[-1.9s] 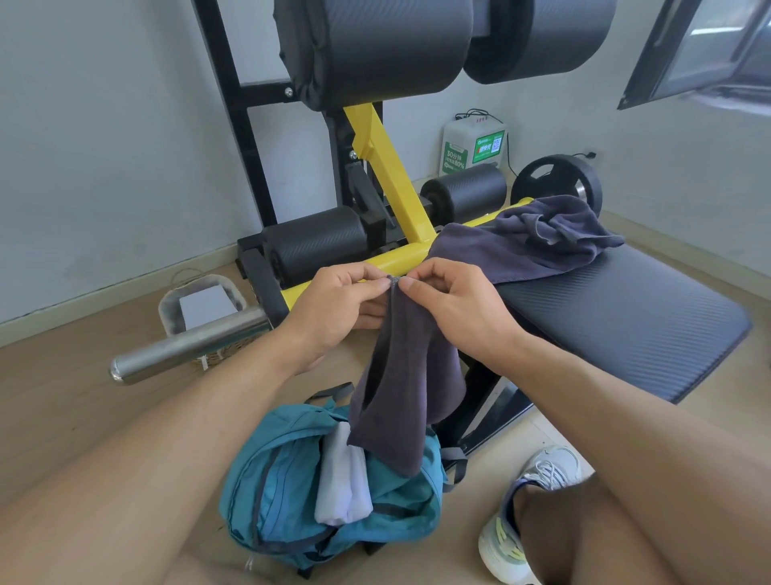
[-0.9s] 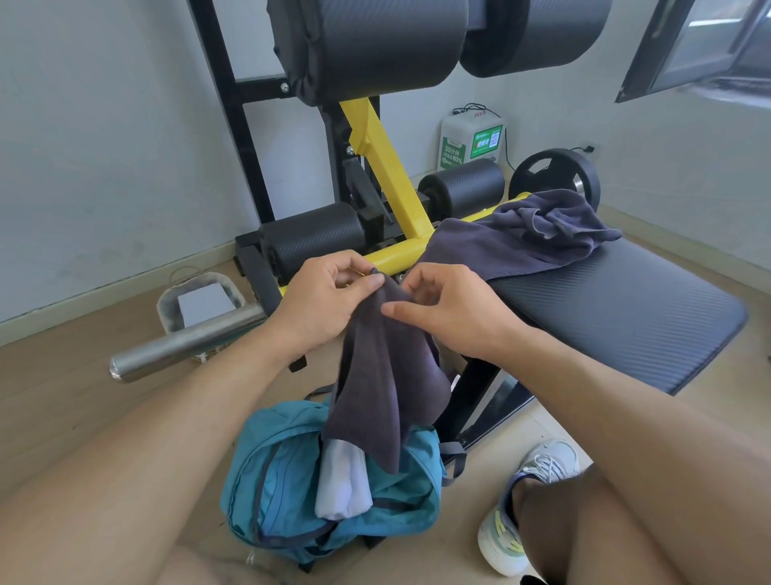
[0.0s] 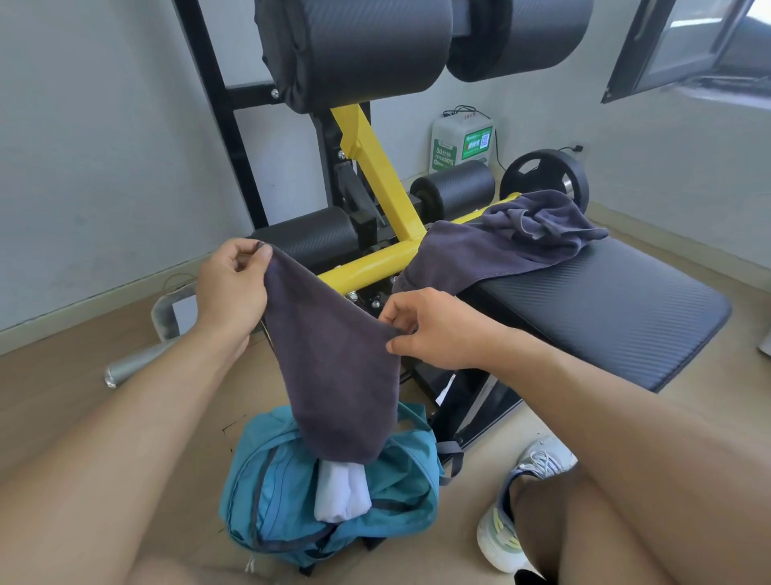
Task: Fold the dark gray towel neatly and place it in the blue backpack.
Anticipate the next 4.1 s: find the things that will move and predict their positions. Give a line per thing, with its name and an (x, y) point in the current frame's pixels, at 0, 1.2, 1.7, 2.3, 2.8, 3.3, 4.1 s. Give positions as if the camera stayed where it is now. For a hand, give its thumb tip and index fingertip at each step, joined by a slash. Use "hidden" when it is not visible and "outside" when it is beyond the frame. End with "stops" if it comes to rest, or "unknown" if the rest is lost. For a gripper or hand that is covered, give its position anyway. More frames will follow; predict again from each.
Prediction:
dark gray towel: (337, 362) (362, 353) (401, 325) (348, 377) (385, 380) (382, 383) (379, 384)
left hand: (262, 244)/(269, 249) (252, 269)/(259, 271) (283, 280)/(291, 280) (351, 287)/(349, 289) (374, 296)/(376, 299) (388, 307)/(385, 305) (384, 308)/(384, 302)
right hand: (386, 346)/(381, 335) (442, 306)/(443, 287) (473, 238)/(480, 243) (383, 331)/(377, 315) (385, 304)/(392, 306) (384, 308)/(396, 308) (385, 319)/(394, 311)

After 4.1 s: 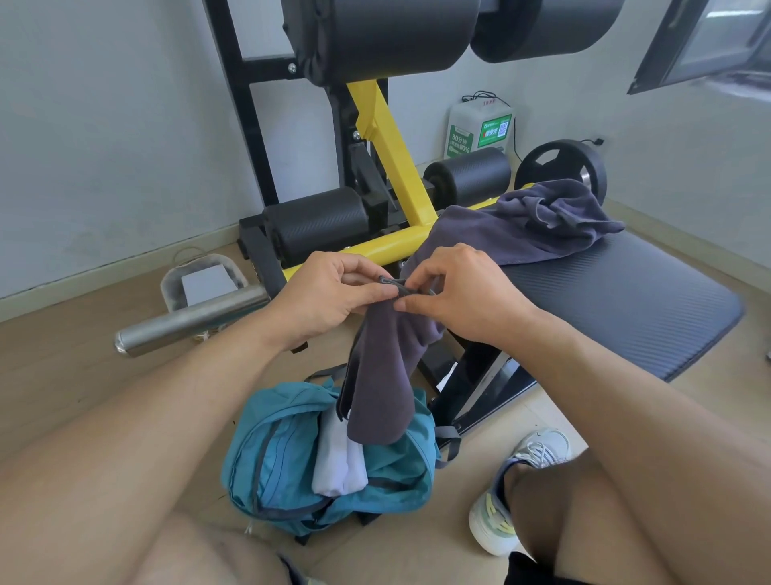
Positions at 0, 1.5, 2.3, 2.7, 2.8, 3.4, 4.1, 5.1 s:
dark gray towel: (384, 362) (381, 316) (417, 357) (375, 378) (377, 376) (346, 319) (384, 333) (387, 342)
left hand: (394, 287)/(394, 281) (351, 259)/(354, 265) (430, 310)/(400, 306) (415, 310)/(410, 319) (407, 295)/(405, 305) (261, 246)/(264, 264) (370, 270)/(372, 236) (379, 272)/(369, 226)
right hand: (394, 298)/(403, 291) (429, 287)/(427, 255) (404, 296)/(407, 255) (399, 346)/(400, 323) (394, 353)/(398, 334) (428, 349)/(438, 341) (410, 279)/(399, 255) (389, 283)/(389, 246)

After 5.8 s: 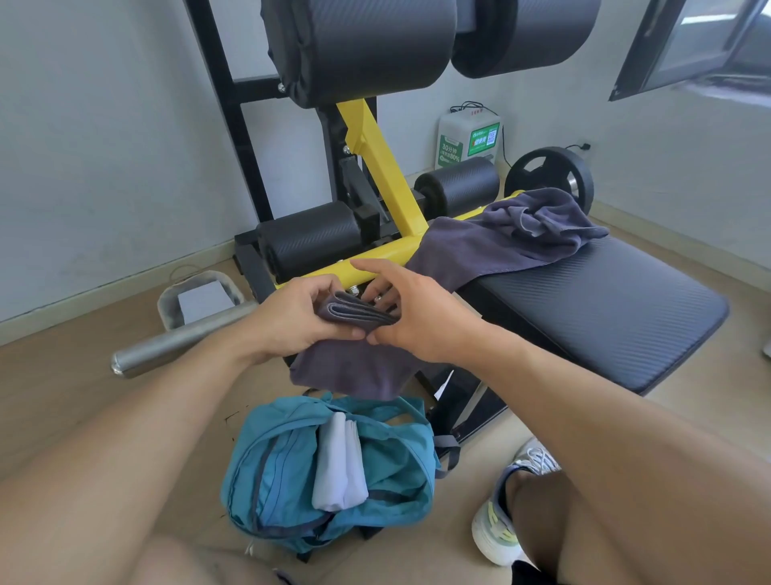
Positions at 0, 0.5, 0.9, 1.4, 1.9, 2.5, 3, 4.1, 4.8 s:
dark gray towel: (353, 357) (359, 343) (365, 353) (371, 352) (378, 338) (365, 320) (375, 327) (387, 326) (388, 340)
left hand: (376, 341)/(349, 316) (359, 346)/(363, 311) (361, 344)/(379, 319) (375, 327)/(376, 311) (360, 315)/(373, 314) (332, 316)/(360, 310) (377, 309)/(364, 287) (360, 298)/(349, 299) (347, 319)/(356, 295)
right hand: (369, 338)/(354, 259) (392, 347)/(404, 325) (388, 366)/(417, 336) (380, 334)/(378, 323) (409, 317)/(386, 300) (381, 339)/(365, 288) (386, 330)/(364, 310) (403, 300)/(397, 323) (387, 328)/(387, 315)

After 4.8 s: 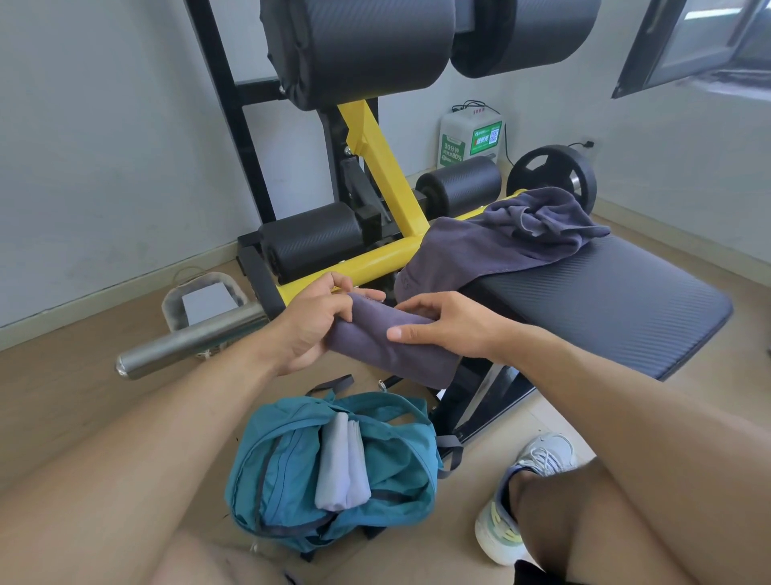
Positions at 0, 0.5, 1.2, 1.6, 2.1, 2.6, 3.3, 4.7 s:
dark gray towel: (388, 341) (390, 354) (369, 398) (358, 438) (353, 435) (348, 432) (349, 445) hidden
blue backpack: (328, 472) (328, 472) (328, 472) (321, 477) (320, 451) (333, 454) (341, 458) (321, 472)
folded white cloth: (342, 462) (342, 462) (342, 462) (342, 462) (342, 428) hidden hidden hidden
left hand: (347, 321)/(356, 297) (383, 322)/(383, 320) (305, 386)/(278, 367) (280, 457)/(260, 448) (326, 411)/(320, 413) (321, 421)/(321, 416) (335, 422)/(337, 409) (398, 313)/(405, 320)
right hand: (387, 329)/(388, 316) (387, 343)/(397, 333) (362, 394)/(378, 384) (342, 424)/(368, 416) (318, 438)/(331, 456) (354, 440)/(360, 446) (354, 448)/(355, 436) (424, 262)/(409, 257)

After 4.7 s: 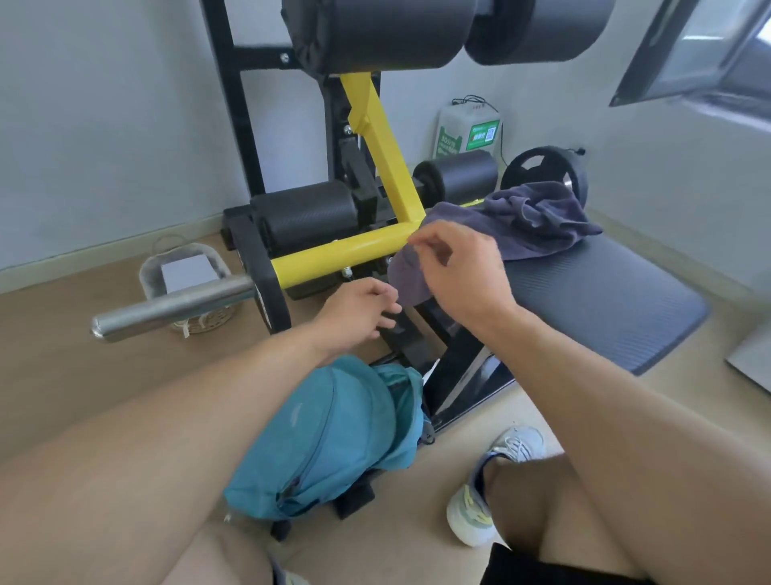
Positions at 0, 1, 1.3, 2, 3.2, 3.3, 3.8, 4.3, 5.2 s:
dark gray towel: (506, 224) (366, 382) (370, 345) (376, 345) (373, 346) (374, 344) (374, 317) (373, 347) (369, 347)
left hand: (395, 288)/(401, 296) (405, 253)/(409, 266) (389, 258)/(387, 256) (403, 276)/(382, 283) (371, 241)/(385, 256) (366, 236)/(381, 255) (302, 193)/(316, 220) (398, 310)/(391, 260) (343, 232)/(321, 279)
right hand: (428, 238)/(413, 232) (399, 287)/(397, 265) (396, 265)/(404, 245) (390, 254)/(388, 233) (375, 277)/(386, 276) (377, 279)/(391, 281) (443, 281)/(423, 278) (365, 258)/(365, 265) (369, 293)/(376, 302)

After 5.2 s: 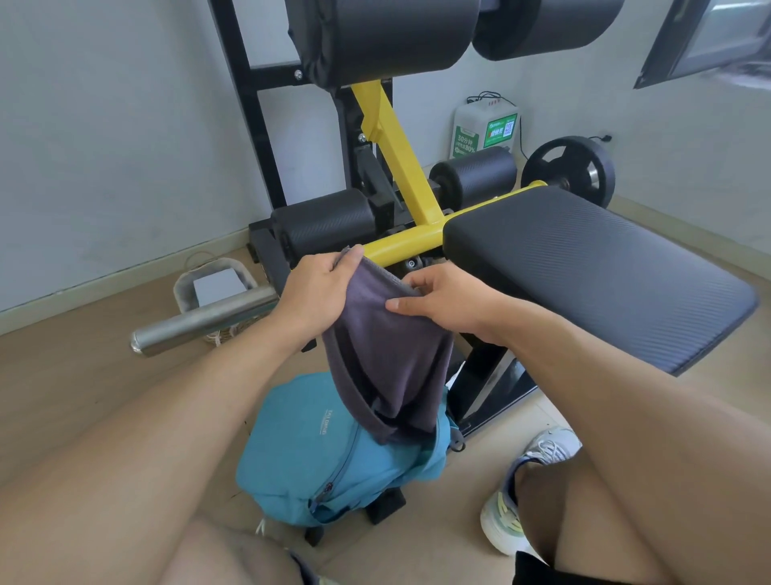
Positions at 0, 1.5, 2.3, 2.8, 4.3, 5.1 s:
dark gray towel: (390, 356) (369, 349) (358, 339) (368, 364) (394, 352) (395, 354)
left hand: (357, 243)/(337, 291) (310, 276)/(295, 287) (329, 269)/(320, 282) (371, 243)/(348, 279) (375, 264)/(381, 262) (388, 265)/(384, 264)
right hand: (385, 303)/(393, 311) (403, 311)/(407, 311) (403, 293)/(423, 296) (370, 302)/(373, 295) (387, 258)/(390, 261) (386, 258)/(390, 263)

